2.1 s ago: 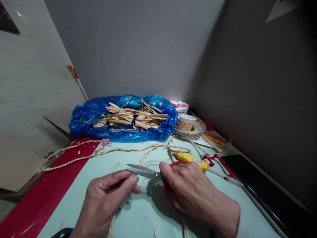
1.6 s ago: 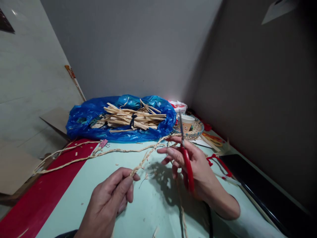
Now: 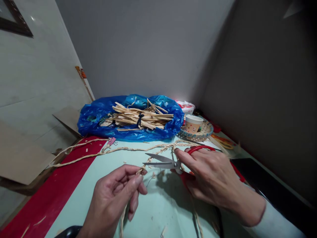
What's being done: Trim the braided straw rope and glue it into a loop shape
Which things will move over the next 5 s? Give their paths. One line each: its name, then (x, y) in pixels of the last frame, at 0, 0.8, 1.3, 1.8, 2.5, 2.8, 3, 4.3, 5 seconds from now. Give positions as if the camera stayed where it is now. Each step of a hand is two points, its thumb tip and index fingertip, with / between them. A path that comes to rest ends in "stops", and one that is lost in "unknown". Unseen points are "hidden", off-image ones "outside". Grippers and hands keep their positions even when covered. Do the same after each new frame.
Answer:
red-handled scissors: (178, 165) (177, 169) (171, 176) (168, 178) (180, 159) (201, 149) (207, 141) (211, 138) (170, 179)
braided straw rope: (144, 171) (146, 172) (151, 175) (151, 174) (155, 164) (166, 165) (169, 167) (174, 169) (151, 160)
left hand: (145, 171)/(145, 175) (147, 174)/(143, 175) (152, 184)/(145, 185) (151, 183)/(147, 181) (149, 180)/(147, 176) (155, 183)/(154, 179) (160, 189)/(163, 190) (167, 197)/(171, 199) (153, 180)/(156, 180)
right hand: (189, 170)/(180, 163) (188, 168)/(175, 157) (182, 177)/(170, 166) (179, 181)/(168, 172) (167, 165)/(168, 165) (181, 143)/(182, 144) (185, 139)/(190, 139) (190, 137)/(196, 135) (181, 187)/(176, 180)

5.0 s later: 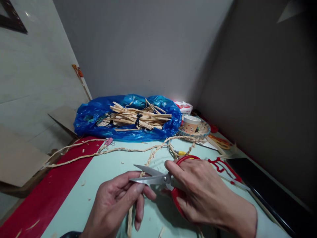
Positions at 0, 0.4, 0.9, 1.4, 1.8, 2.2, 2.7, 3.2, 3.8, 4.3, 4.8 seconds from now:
red-handled scissors: (167, 179) (167, 177) (166, 175) (191, 154) (180, 163) (170, 178) (168, 179) (165, 180) (189, 155) (213, 143) (177, 150)
braided straw rope: (149, 161) (148, 159) (148, 160) (163, 168) (157, 168) (148, 165) (150, 163) (149, 163) (153, 160) (160, 161) (156, 162)
left hand: (151, 181)/(154, 180) (148, 181)/(156, 199) (151, 180)/(153, 205) (157, 190)/(160, 182) (146, 183)/(150, 180) (141, 179)/(142, 178) (146, 179)/(146, 192) (144, 178)/(142, 198) (143, 173)/(146, 182) (145, 176)/(145, 173) (148, 175)/(150, 177)
right hand: (179, 187)/(173, 180) (180, 183)/(173, 180) (177, 177)/(173, 181) (170, 154)/(175, 152) (163, 171)/(172, 170) (171, 195)/(182, 189) (180, 193)/(176, 187) (180, 190)/(174, 188) (179, 152)/(182, 155) (194, 139)/(195, 130) (184, 161)/(171, 144)

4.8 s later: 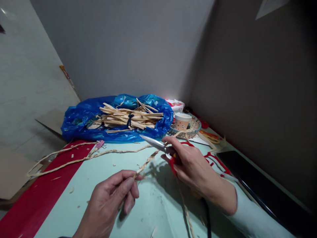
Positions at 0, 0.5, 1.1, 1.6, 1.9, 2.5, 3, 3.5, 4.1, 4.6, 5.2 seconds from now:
red-handled scissors: (167, 149) (158, 170) (158, 169) (157, 172) (156, 171) (156, 166) (183, 145) (176, 157) (158, 173) (157, 173) (155, 173)
braided straw rope: (147, 162) (133, 164) (134, 167) (135, 166) (136, 166) (140, 174) (155, 169) (151, 172) (137, 164) (138, 161) (142, 162)
left hand: (137, 177)/(140, 178) (134, 174)/(132, 168) (138, 179)/(134, 186) (139, 181)/(137, 177) (139, 181)/(138, 177) (141, 181)/(144, 177) (152, 189)/(152, 202) (149, 189)/(154, 195) (135, 176)/(137, 172) (139, 182)/(145, 193) (142, 182)/(147, 201)
right hand: (175, 159)/(162, 143) (167, 177)/(155, 161) (166, 174)/(154, 156) (167, 177)/(159, 170) (167, 171)/(163, 174) (162, 171)/(159, 169) (163, 148)/(168, 142) (156, 154)/(164, 150) (168, 183)/(163, 175) (167, 178)/(160, 169) (167, 175)/(158, 170)

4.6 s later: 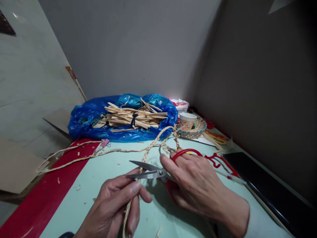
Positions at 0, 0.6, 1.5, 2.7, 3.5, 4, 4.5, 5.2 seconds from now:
red-handled scissors: (162, 173) (160, 173) (167, 165) (166, 162) (168, 168) (167, 169) (163, 173) (158, 177)
braided straw rope: (144, 160) (148, 161) (146, 167) (146, 175) (134, 165) (134, 166) (138, 172) (145, 164)
left hand: (145, 182)/(150, 192) (147, 182)/(153, 201) (142, 175)/(145, 179) (144, 181)/(152, 191) (132, 168)/(140, 182) (131, 168)/(139, 181) (138, 175)/(141, 185) (143, 177)/(145, 188)
right hand: (173, 178)/(165, 169) (172, 176)/(164, 169) (162, 172)/(169, 176) (173, 169)/(168, 165) (176, 172)/(162, 157) (176, 174)/(161, 158) (172, 174)/(159, 160) (171, 174)/(166, 179)

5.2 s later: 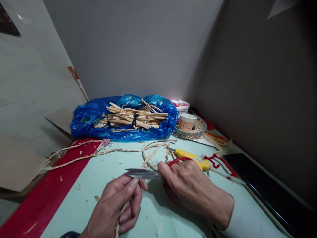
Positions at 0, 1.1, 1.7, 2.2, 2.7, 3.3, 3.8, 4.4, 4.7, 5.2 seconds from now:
red-handled scissors: (158, 176) (169, 159) (176, 153) (175, 166) (179, 150) (162, 131) (163, 171) (160, 175) (161, 174) (169, 155)
braided straw rope: (146, 163) (153, 172) (153, 168) (148, 167) (149, 165) (134, 157) (141, 158) (143, 160) (143, 159) (139, 156)
left hand: (144, 176)/(146, 187) (145, 178)/(147, 182) (144, 174)/(142, 183) (141, 171)/(141, 175) (141, 170)/(140, 179) (133, 164)/(136, 173) (138, 171)/(140, 173) (139, 173)/(144, 177) (139, 171)/(142, 177) (136, 167)/(139, 172)
right hand: (171, 173)/(166, 178) (179, 171)/(174, 168) (169, 159)/(171, 160) (156, 175)/(156, 160) (190, 151)/(178, 144) (162, 135)/(155, 130) (175, 179)/(168, 171) (174, 182)/(167, 178) (172, 178)/(166, 177) (162, 165)/(170, 165)

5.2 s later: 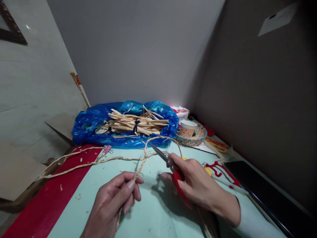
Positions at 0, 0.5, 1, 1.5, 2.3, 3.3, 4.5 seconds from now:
red-handled scissors: (170, 164) (172, 164) (167, 171) (167, 173) (193, 152) (171, 175) (162, 185)
braided straw rope: (142, 165) (142, 167) (135, 166) (137, 168) (163, 184) (141, 171) (151, 174)
left hand: (139, 177)/(142, 182) (137, 180)/(144, 185) (134, 177)/(141, 182) (137, 180)/(139, 186) (147, 194)/(150, 198) (137, 178)/(138, 177) (144, 190)/(145, 203)
right hand: (164, 174)/(172, 174) (161, 177)/(169, 172) (158, 184)/(168, 180) (160, 186)/(171, 183) (176, 156)/(177, 149) (173, 180)/(170, 176) (173, 182)/(167, 188)

